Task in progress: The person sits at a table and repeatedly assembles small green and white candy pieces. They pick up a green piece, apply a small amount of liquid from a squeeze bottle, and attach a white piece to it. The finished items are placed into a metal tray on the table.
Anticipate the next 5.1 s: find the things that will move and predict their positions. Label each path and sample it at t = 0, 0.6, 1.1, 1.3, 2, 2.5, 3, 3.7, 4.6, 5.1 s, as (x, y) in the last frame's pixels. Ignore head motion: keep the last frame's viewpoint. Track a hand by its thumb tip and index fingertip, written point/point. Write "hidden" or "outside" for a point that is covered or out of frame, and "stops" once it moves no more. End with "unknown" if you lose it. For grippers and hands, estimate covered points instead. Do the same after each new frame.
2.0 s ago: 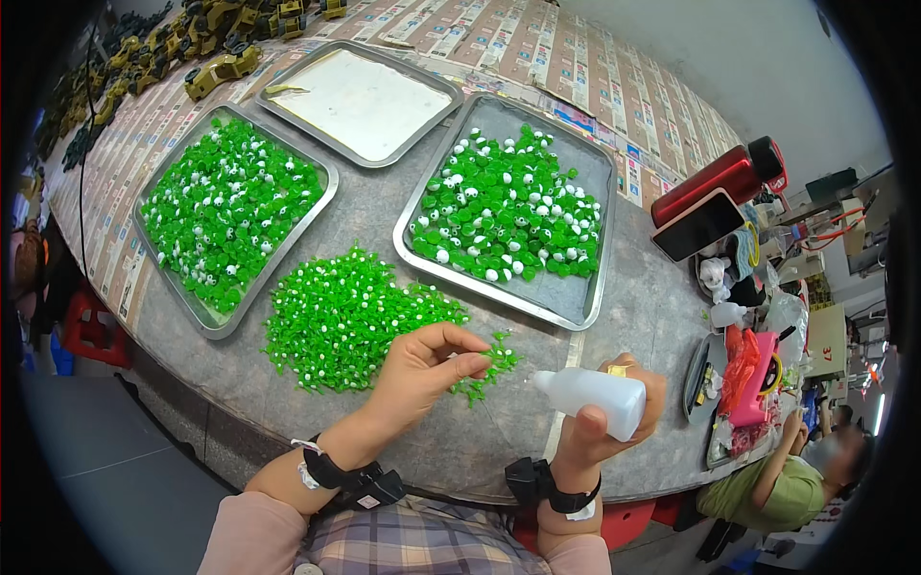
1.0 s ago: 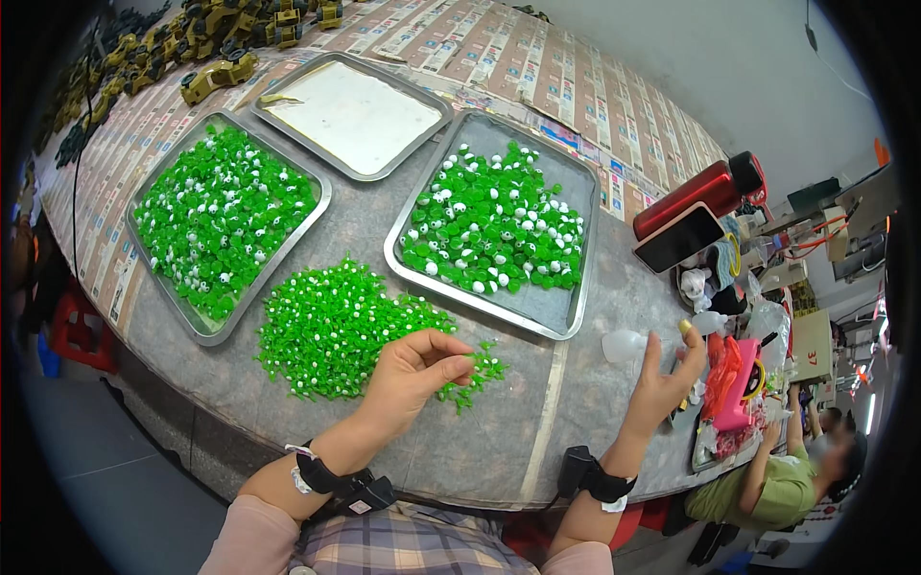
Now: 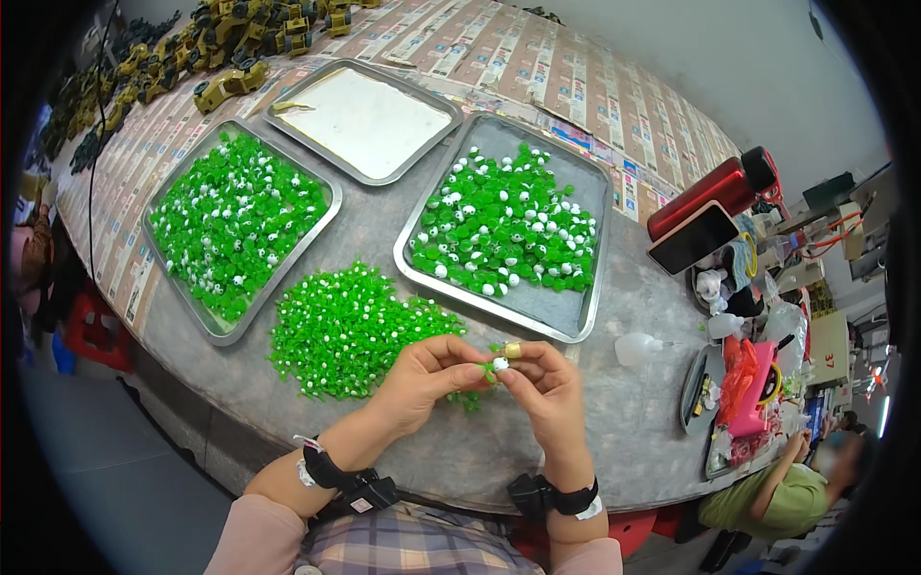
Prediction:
translucent white squeeze bottle: (638, 349) (638, 349) (638, 349) (638, 349) (638, 349) (638, 349) (638, 349) (629, 383) (591, 396) (589, 402)
small green piece: hidden hidden hidden hidden hidden (500, 383) (481, 356) stops
left hand: (477, 368)/(484, 362) (477, 366)/(479, 360) (486, 381)/(483, 372) (486, 383)/(483, 373) (323, 263)/(347, 245) (493, 393)/(508, 367) (475, 365)/(481, 349) (474, 360)/(478, 354) (474, 360)/(475, 362) (476, 362)/(481, 353)
right hand: (506, 372)/(506, 349) (514, 375)/(519, 358) (511, 379)/(509, 358) (508, 381)/(503, 361) (506, 352)/(515, 341) (507, 378)/(504, 373) (680, 346)/(705, 346) (624, 409)/(649, 365) (574, 416)/(613, 379) (580, 418)/(611, 382)

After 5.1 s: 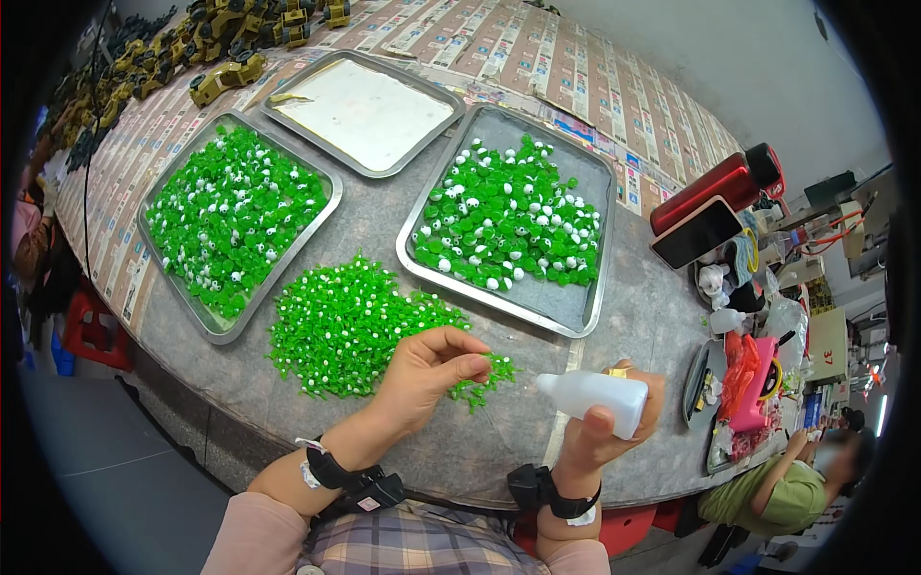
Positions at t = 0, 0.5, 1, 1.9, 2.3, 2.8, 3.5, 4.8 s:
translucent white squeeze bottle: (596, 400) (660, 353) (641, 346) stops
small green piece: (489, 356) (484, 350) (482, 349) (482, 346) (489, 362) (496, 376) (496, 360) hidden
white ball piece with green base: hidden hidden hidden (588, 303) (564, 334) (504, 370) (509, 362) hidden
left hand: (480, 359)/(485, 350) (475, 355)/(477, 345) (472, 351)/(474, 343) (472, 348)/(474, 343) (478, 364)/(485, 357) (485, 376)/(491, 367) (481, 358)/(487, 354) (273, 243)/(292, 223)
right hand: (588, 417)/(618, 379) (658, 360)/(668, 342) (676, 334)/(701, 316) (597, 308)/(599, 296) (565, 345)/(579, 313) (521, 372)/(525, 338) (515, 370)/(522, 351) (527, 375)/(532, 361)

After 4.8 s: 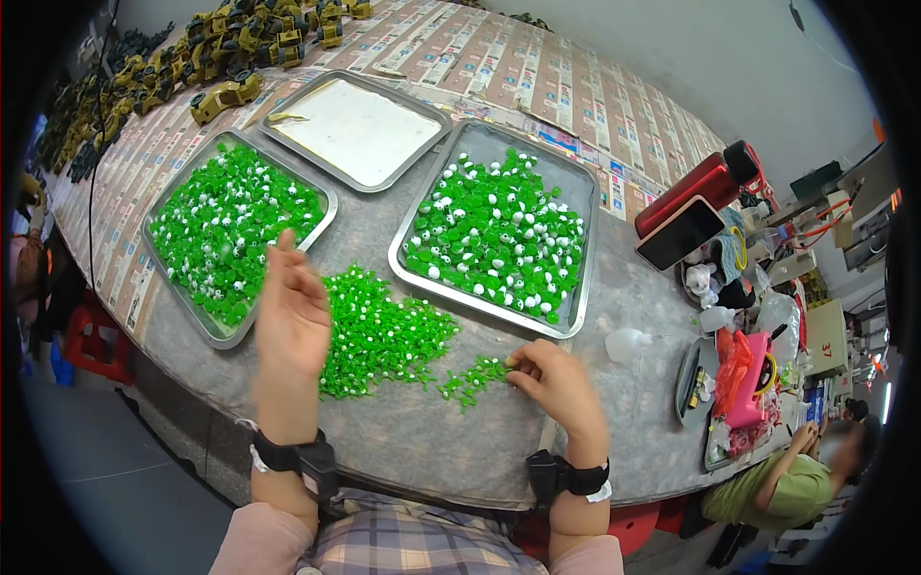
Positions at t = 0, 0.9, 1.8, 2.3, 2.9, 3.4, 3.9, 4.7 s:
translucent white squeeze bottle: (627, 345) (628, 344) (575, 398) (584, 393) (582, 396) (642, 366) (637, 333) (637, 333)
small green piece: (508, 367) (487, 358) (482, 368) (482, 366) (483, 365) (481, 362) (476, 357) (482, 365)
left hand: (273, 253)/(290, 235) (476, 363)/(492, 354) (474, 368)/(476, 365) (473, 366)/(475, 367) (474, 370)/(477, 361) (471, 367)/(473, 358) (466, 359)/(470, 352) (472, 366)/(476, 359)
right hand: (516, 376)/(520, 362) (621, 348)/(639, 330) (541, 426)/(598, 380) (567, 418)/(608, 375) (583, 419)/(605, 380) (635, 371)/(658, 347) (652, 333)/(676, 322) (504, 365)/(507, 340)

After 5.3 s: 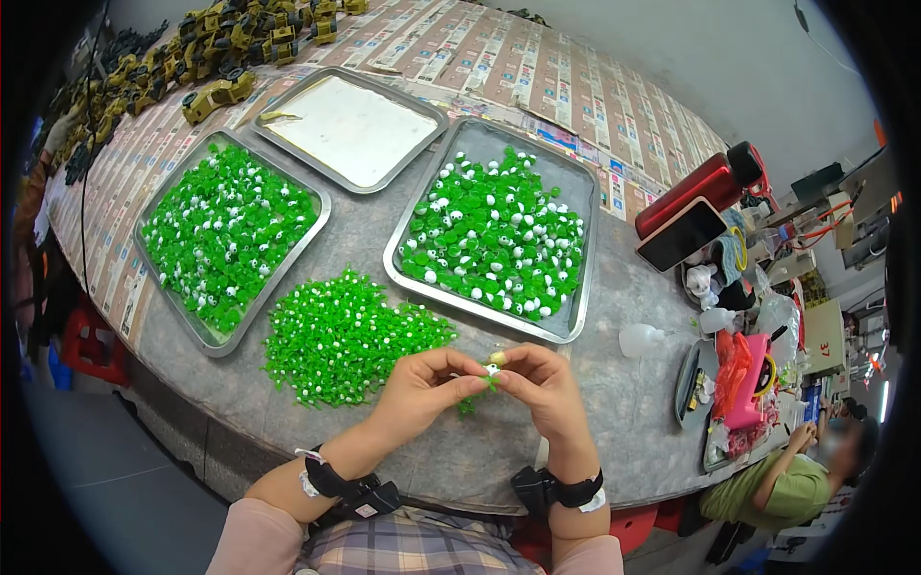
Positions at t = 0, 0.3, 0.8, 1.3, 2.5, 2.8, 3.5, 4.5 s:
translucent white squeeze bottle: (640, 339) (640, 339) (640, 339) (640, 339) (640, 339) (640, 339) (640, 339) (610, 393)
left hand: (476, 382)/(479, 372) (470, 368)/(474, 364) (477, 385)/(475, 379) (480, 391)/(476, 381) (434, 329)/(449, 320) (462, 352)/(474, 343) (471, 375)/(478, 358) (477, 374)/(481, 368)
right hand: (499, 377)/(500, 357) (501, 377)/(508, 356) (503, 385)/(504, 363) (503, 387)/(496, 367) (487, 365)/(491, 357) (495, 366)/(502, 361) (605, 353)/(607, 347) (613, 418)/(631, 373)

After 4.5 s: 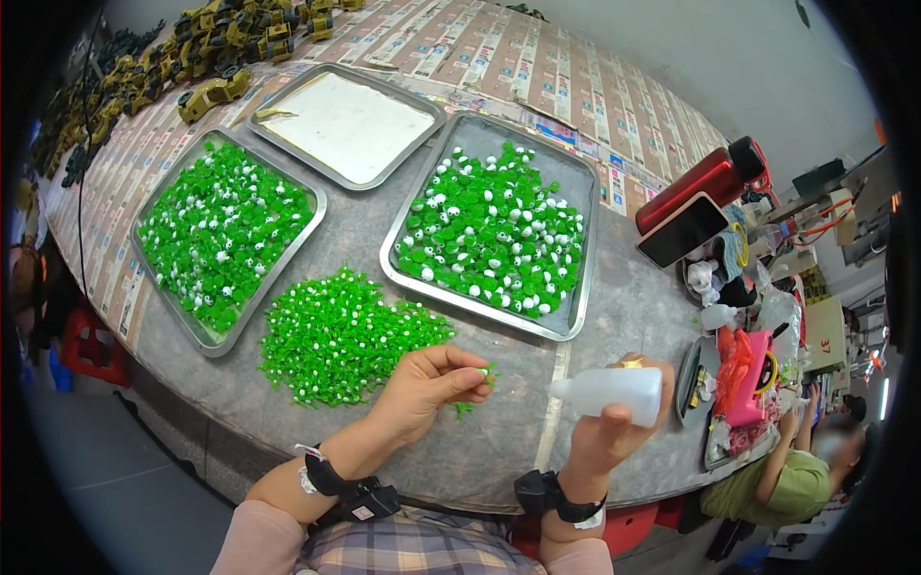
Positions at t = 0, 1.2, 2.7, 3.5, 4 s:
translucent white squeeze bottle: (612, 394) (600, 401) (641, 340) stops
white ball piece with green base: hidden hidden (528, 301) (495, 374) (502, 370)
right hand: (614, 420)/(633, 372) (604, 424)/(618, 387) (531, 308)/(540, 296) (509, 382)/(503, 356) (508, 379)/(514, 358)

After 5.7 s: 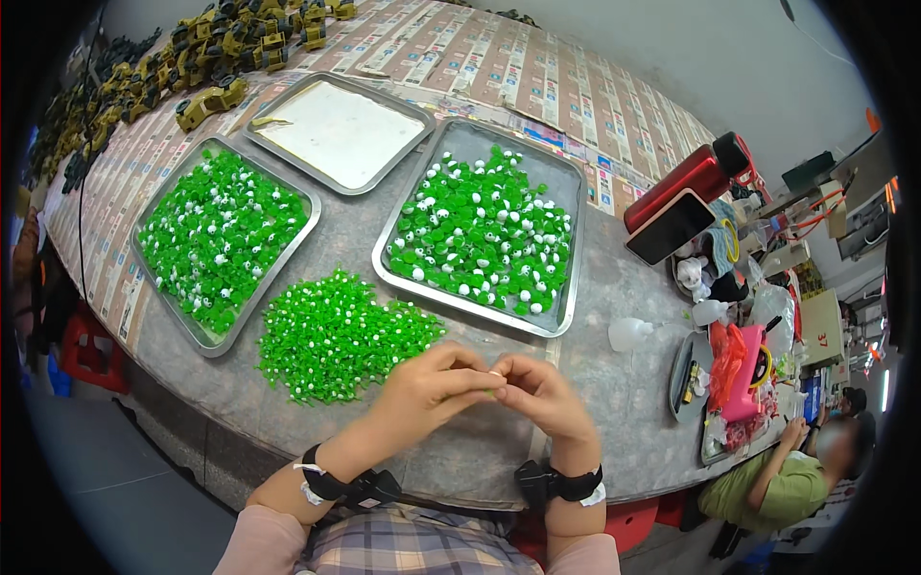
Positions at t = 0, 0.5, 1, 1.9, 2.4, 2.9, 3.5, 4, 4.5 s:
translucent white squeeze bottle: (629, 333) (630, 333) (599, 371) (568, 386) (572, 389) (607, 382) (627, 331) stops
small green piece: hidden (462, 351) (469, 364) (469, 364) (468, 364) (468, 362) (459, 355) (466, 363) (473, 372)
white ball piece with green base: hidden hidden hidden hidden hidden hidden hidden (540, 305) (484, 370)
left hand: (483, 395)/(499, 374) (456, 355)/(472, 342) (455, 364)/(463, 362) (459, 364)/(462, 365) (459, 366)/(461, 359) (457, 369)/(459, 357) (448, 356)/(450, 348) unknown
right hand: (499, 389)/(498, 384) (617, 338)/(638, 323) (596, 397)/(627, 348) (544, 412)/(594, 370) (561, 412)/(594, 370) (603, 382)/(632, 354) (650, 325)/(672, 319) (541, 309)/(550, 299) (485, 379)/(494, 355)

